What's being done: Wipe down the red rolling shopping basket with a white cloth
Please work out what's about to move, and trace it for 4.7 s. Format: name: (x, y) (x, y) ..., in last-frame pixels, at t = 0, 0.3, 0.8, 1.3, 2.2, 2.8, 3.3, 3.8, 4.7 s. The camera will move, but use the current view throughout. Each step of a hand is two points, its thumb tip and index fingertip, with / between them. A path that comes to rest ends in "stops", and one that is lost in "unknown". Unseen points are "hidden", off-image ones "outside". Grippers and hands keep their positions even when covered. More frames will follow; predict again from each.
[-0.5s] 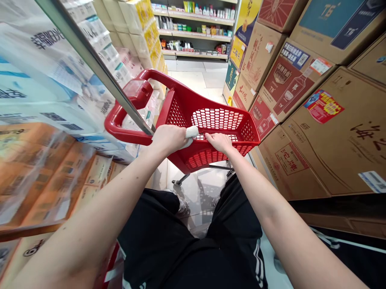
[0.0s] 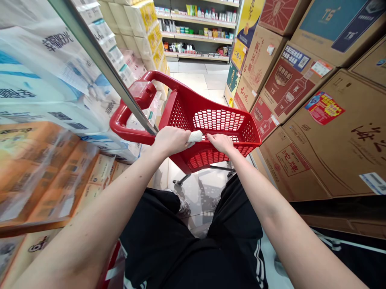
white cloth: (194, 137) (194, 143) (198, 143) (195, 146) (196, 138) (197, 136) (198, 142) (200, 139) (201, 141)
left hand: (193, 141)/(186, 139) (190, 144)/(189, 142) (191, 142)/(190, 142) (189, 143)/(196, 138) (191, 142)/(187, 140) (196, 140)/(189, 139) (193, 145)/(192, 143) stops

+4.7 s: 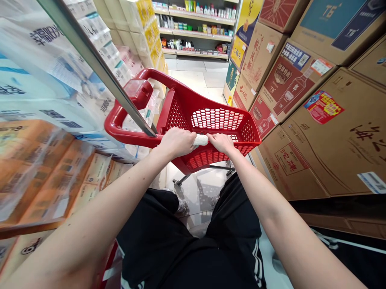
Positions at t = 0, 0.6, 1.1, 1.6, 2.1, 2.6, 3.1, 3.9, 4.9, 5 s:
white cloth: (200, 140) (190, 138) (193, 135) (195, 138) (197, 141) (197, 146) (196, 144) (182, 142) stops

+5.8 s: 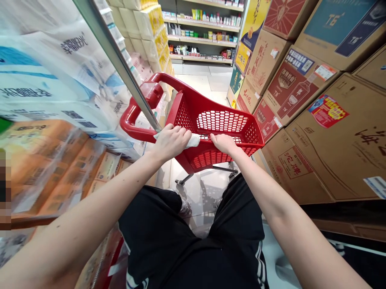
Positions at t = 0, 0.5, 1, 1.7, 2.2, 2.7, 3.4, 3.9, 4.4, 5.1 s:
red rolling shopping basket: (201, 128) (201, 128) (203, 128) (209, 127) (210, 127) (209, 126) stops
white cloth: (192, 140) (194, 142) (201, 141) (213, 141) (215, 136) (216, 144) (206, 145) (212, 145) (206, 145) (207, 149)
left hand: (186, 136)/(185, 140) (188, 138)/(186, 141) (194, 138)/(193, 141) (207, 138)/(206, 140) (211, 138)/(206, 139) (211, 143)/(210, 141) (201, 141)/(201, 139) (205, 141)/(204, 143) (202, 142)/(203, 142) (207, 152)/(205, 140)

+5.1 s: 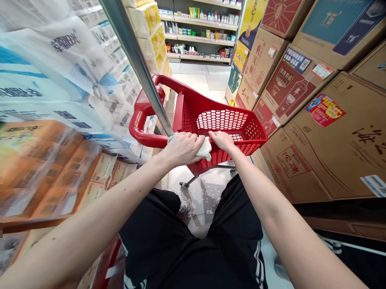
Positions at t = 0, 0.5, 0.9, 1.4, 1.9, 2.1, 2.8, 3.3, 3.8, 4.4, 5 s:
white cloth: (204, 149) (206, 144) (207, 144) (203, 144) (207, 143) stops
left hand: (204, 152)/(202, 140) (198, 142)/(198, 142) (200, 143)/(202, 142) (196, 152)/(209, 144) (201, 143)/(204, 140) (204, 141)/(203, 143) (205, 143)/(204, 143) (202, 142)/(200, 143) (205, 140)/(201, 139) (204, 142)/(203, 142) (203, 144)/(203, 141)

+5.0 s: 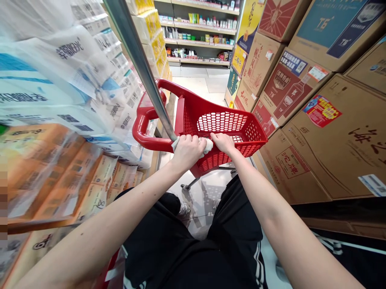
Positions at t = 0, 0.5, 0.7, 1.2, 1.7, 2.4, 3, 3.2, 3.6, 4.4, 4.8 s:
white cloth: (207, 145) (200, 146) (200, 145) (184, 145) (180, 140) (181, 141) (166, 140) (161, 137) (165, 133) (171, 139) (173, 139)
left hand: (201, 146)/(202, 142) (193, 151)/(205, 142) (193, 149)/(204, 140) (176, 152)/(190, 146) (175, 145)/(180, 138) (176, 145)/(183, 140) (157, 143)/(161, 135) (154, 137)/(158, 129) (164, 130)/(164, 127) (170, 144)/(171, 138) (174, 139)/(170, 135)
right hand: (212, 134)/(214, 143) (212, 133)/(214, 143) (211, 133)/(213, 143) (212, 133)/(213, 143) (212, 133)/(213, 142) (194, 132)/(199, 142) (195, 132)/(200, 143) (195, 132)/(200, 143) (196, 132)/(200, 143) (202, 132)/(205, 143) (201, 132)/(204, 143)

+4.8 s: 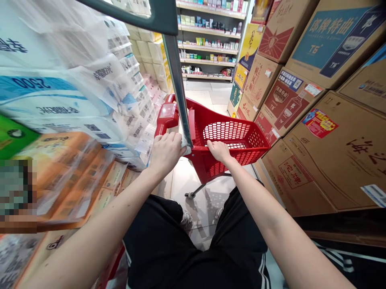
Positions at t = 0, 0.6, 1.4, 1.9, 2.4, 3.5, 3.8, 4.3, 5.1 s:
white cloth: (184, 146) (180, 145) (176, 145) (180, 139) (184, 143) (184, 137) (186, 137) (181, 144) (176, 142)
left hand: (185, 146)/(181, 142) (178, 150)/(179, 143) (173, 149)/(176, 141) (177, 139)/(176, 138) (182, 138)/(179, 134) (181, 137)/(179, 137) (185, 137)/(181, 139) (177, 148)/(180, 141) (172, 143)/(177, 138)
right hand: (208, 140)/(210, 150) (208, 140)/(210, 150) (209, 141)/(212, 150) (210, 140)/(212, 151) (208, 140)/(210, 150) (201, 138)/(204, 149) (199, 136)/(202, 148) (202, 137)/(203, 147) (202, 137)/(203, 148)

